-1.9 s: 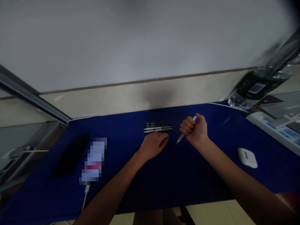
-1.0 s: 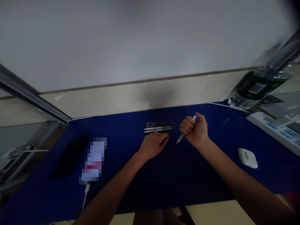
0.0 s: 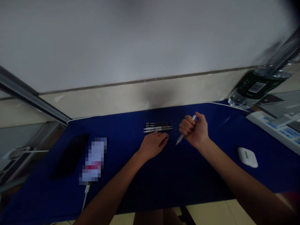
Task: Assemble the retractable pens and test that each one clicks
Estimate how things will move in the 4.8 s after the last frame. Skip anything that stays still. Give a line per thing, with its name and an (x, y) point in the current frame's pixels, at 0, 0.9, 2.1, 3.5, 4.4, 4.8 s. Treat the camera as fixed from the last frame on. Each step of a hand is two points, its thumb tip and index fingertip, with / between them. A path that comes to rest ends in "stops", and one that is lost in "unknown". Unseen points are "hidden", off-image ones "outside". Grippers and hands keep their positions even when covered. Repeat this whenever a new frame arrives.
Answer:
right hand: (194, 113)/(196, 124) (193, 112)/(196, 125) (192, 113)/(195, 124) (192, 113)/(195, 124) (185, 113)/(183, 115) (179, 113)/(174, 123)

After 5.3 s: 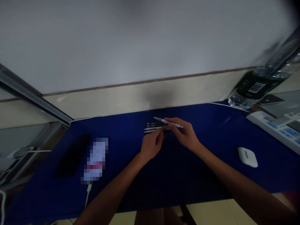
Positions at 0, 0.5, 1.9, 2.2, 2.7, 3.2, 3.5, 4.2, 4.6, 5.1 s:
white retractable pen: (168, 122) (151, 123) (127, 130) stops
left hand: (162, 133)/(165, 134) (150, 121)/(153, 124) (158, 133)/(158, 123) (163, 138)/(161, 130) (158, 133)/(159, 128) (159, 136)/(161, 130) (161, 136)/(160, 134) (161, 136)/(160, 131) (162, 137)/(160, 133) (163, 138)/(161, 135)
right hand: (170, 126)/(165, 120) (162, 145)/(154, 128) (166, 133)/(161, 131) (165, 137)/(163, 134) (166, 132)/(164, 130) (168, 133)/(166, 134) (167, 133)/(167, 135) (168, 131)/(170, 132) (167, 133)/(168, 135) (166, 138)/(166, 134)

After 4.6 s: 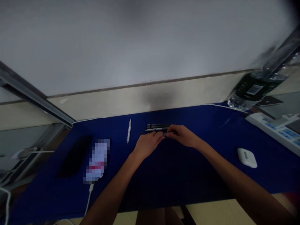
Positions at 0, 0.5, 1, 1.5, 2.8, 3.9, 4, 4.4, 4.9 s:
dark-barreled pen: (161, 134) (162, 136) (157, 136) (151, 134) (154, 136) stops
small gray pen cap: (167, 134) (169, 135) (170, 131) (176, 122) (179, 123) (175, 126) (175, 126) (179, 126) (178, 125)
left hand: (163, 138)/(161, 134) (164, 139)/(162, 136) (159, 135)/(157, 137) (156, 130)/(156, 136) (160, 132)/(157, 139) stops
right hand: (167, 134)/(169, 136) (167, 139)/(167, 135) (169, 132)/(169, 131) (180, 124)/(178, 123) (181, 122)/(180, 117) (178, 123)/(178, 118) (179, 122)/(178, 117) stops

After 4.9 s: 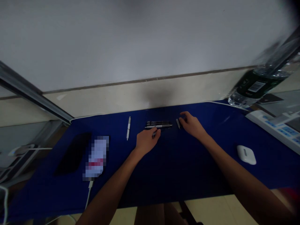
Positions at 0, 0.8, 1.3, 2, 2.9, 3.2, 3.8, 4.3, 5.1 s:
dark-barreled pen: (154, 133) (154, 134) (158, 130) (159, 126) stops
left hand: (160, 130)/(156, 137) (159, 129)/(157, 134) (161, 131)/(156, 134) (151, 124)/(149, 134) stops
right hand: (180, 118)/(180, 115) (173, 120)/(172, 126) (168, 126)/(170, 133) (171, 126)/(169, 126) (171, 122)/(172, 130) (170, 124)/(169, 124) stops

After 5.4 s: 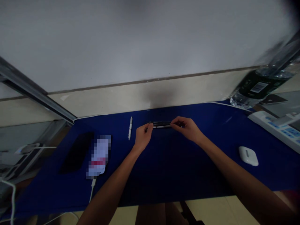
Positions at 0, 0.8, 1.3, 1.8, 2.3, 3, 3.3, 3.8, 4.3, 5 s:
right hand: (171, 125)/(171, 126) (172, 124)/(172, 127) (172, 125)/(172, 126) (172, 124)/(173, 127) (172, 123)/(173, 128) (172, 123)/(173, 128) (171, 125)/(170, 125) (172, 122)/(178, 132) (172, 124)/(171, 123) (171, 124)/(171, 124)

